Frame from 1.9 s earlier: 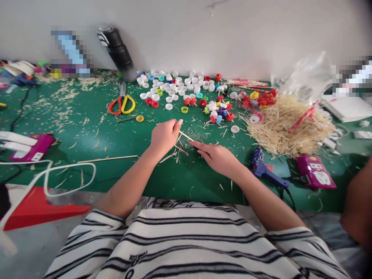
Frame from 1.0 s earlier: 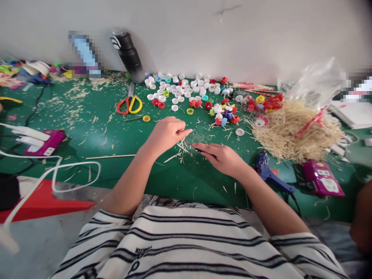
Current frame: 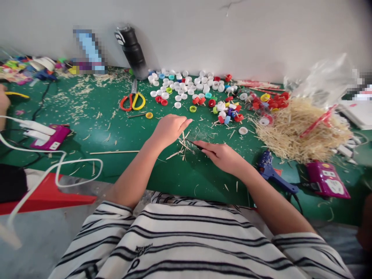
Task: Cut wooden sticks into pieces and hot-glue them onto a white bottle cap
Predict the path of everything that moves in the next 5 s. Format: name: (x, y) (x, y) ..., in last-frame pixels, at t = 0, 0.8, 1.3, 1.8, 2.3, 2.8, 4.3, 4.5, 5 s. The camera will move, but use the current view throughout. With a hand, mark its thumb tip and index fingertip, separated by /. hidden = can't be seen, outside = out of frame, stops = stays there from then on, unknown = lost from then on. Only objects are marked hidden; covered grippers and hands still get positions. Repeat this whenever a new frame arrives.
left hand: (190, 121)/(177, 130) (195, 122)/(183, 132) (195, 124)/(182, 133) (193, 122)/(181, 133) (193, 121)/(181, 131) (190, 122)/(179, 132) (192, 122)/(180, 133) (192, 122)/(181, 132) (195, 123)/(184, 133)

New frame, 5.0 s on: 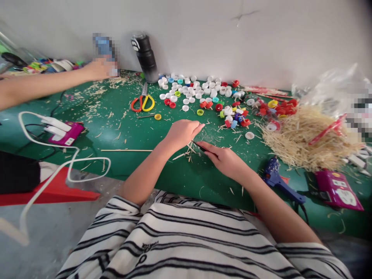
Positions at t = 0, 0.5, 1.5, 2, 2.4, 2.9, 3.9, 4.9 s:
left hand: (203, 126)/(192, 135) (202, 125)/(191, 135) (196, 121)/(186, 133) (203, 125)/(192, 135) (201, 124)/(190, 135) (201, 124)/(189, 136) stops

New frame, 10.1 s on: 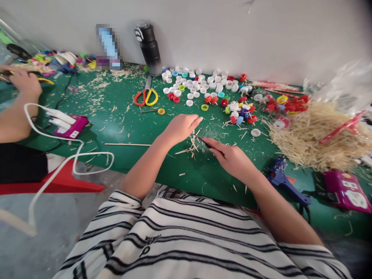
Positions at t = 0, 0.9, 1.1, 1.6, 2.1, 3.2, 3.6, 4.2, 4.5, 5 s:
left hand: (202, 120)/(190, 128) (205, 121)/(190, 131) (209, 124)/(194, 133) (207, 120)/(192, 130) (208, 122)/(194, 132) (207, 123)/(193, 132) (202, 119)/(189, 129) (207, 127)/(194, 135) (198, 116)/(185, 127) (199, 117)/(187, 129)
right hand: (213, 149)/(203, 139) (212, 148)/(203, 137) (211, 148)/(202, 137) (213, 150)/(203, 139) (210, 148)/(201, 137) (210, 149)/(200, 138) (210, 151)/(201, 140) (203, 149)/(197, 141) (208, 151)/(198, 142) (211, 153)/(201, 144)

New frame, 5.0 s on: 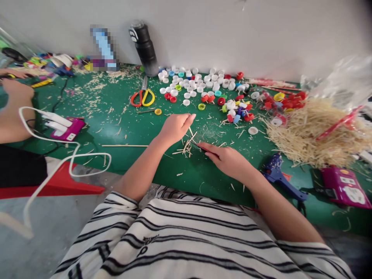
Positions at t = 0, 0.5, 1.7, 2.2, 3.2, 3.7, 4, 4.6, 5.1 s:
short wooden stick: (191, 131) (194, 133) (200, 137) (200, 136) (200, 135) (201, 137) stops
black utility knife: (203, 150) (205, 151) (204, 157) (213, 143) (213, 145) (209, 143) (211, 144) (214, 148) (212, 145)
left hand: (195, 116)/(184, 128) (196, 121)/(186, 129) (202, 133)/(197, 134) (203, 129)/(194, 132) (202, 128)/(195, 130) (204, 130)/(196, 131) (206, 130)/(198, 132) (206, 132)/(197, 133) (208, 130)/(200, 132)
right hand: (208, 153)/(198, 144) (210, 153)/(199, 144) (208, 159)/(197, 151) (218, 146)/(208, 137) (218, 148)/(208, 139) (213, 146)/(205, 136) (215, 148)/(206, 138) (220, 153)/(211, 142) (217, 149)/(209, 138)

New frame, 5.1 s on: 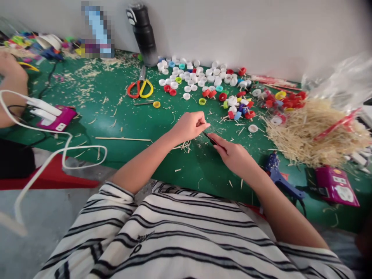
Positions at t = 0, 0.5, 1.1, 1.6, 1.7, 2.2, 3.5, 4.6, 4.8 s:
short wooden stick: (203, 133) (202, 130) (200, 128) (201, 130) (201, 132) (201, 133) (197, 131) (199, 129) (198, 127)
black utility knife: (212, 141) (210, 137) (210, 140) (209, 140) (210, 141) (215, 140) (208, 137) stops
left hand: (208, 125)/(200, 127) (207, 124)/(199, 125) (203, 122)/(195, 125) (205, 123)/(196, 126) (205, 124)/(197, 126) (204, 123)/(199, 126) (202, 119)/(196, 127) stops

